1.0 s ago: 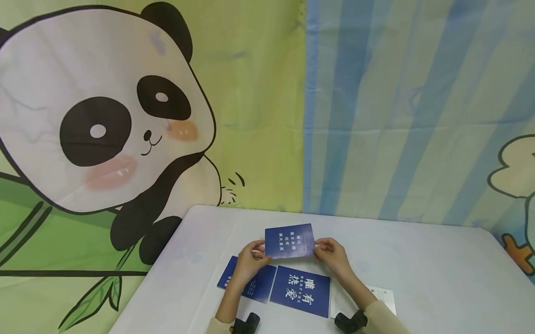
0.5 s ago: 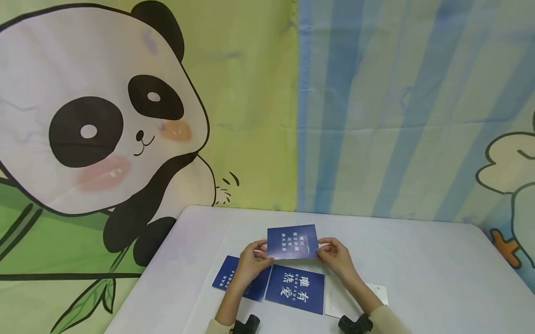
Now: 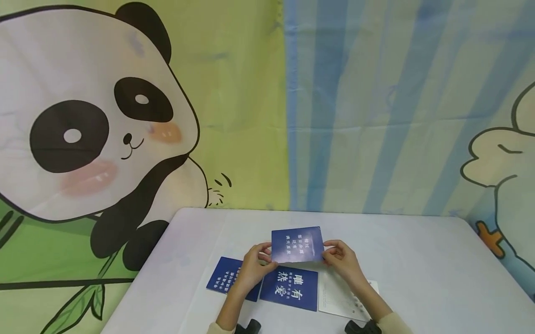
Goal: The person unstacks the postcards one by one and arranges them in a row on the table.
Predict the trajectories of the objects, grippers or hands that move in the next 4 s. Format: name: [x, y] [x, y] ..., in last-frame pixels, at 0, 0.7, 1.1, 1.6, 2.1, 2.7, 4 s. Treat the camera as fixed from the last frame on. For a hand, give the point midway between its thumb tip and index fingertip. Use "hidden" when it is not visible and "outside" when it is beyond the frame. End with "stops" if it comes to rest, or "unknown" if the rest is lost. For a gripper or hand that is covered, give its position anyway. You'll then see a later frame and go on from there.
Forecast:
blue postcard with white Chinese text: [298, 245] [319, 255] [326, 257] [337, 264] [352, 271] [370, 281] [416, 307]
left hand: [272, 256] [292, 265] [300, 268] [310, 274] [322, 281] [341, 293] [380, 314]
right hand: [322, 251] [346, 260] [355, 264] [367, 271] [382, 281] [404, 292] [451, 319]

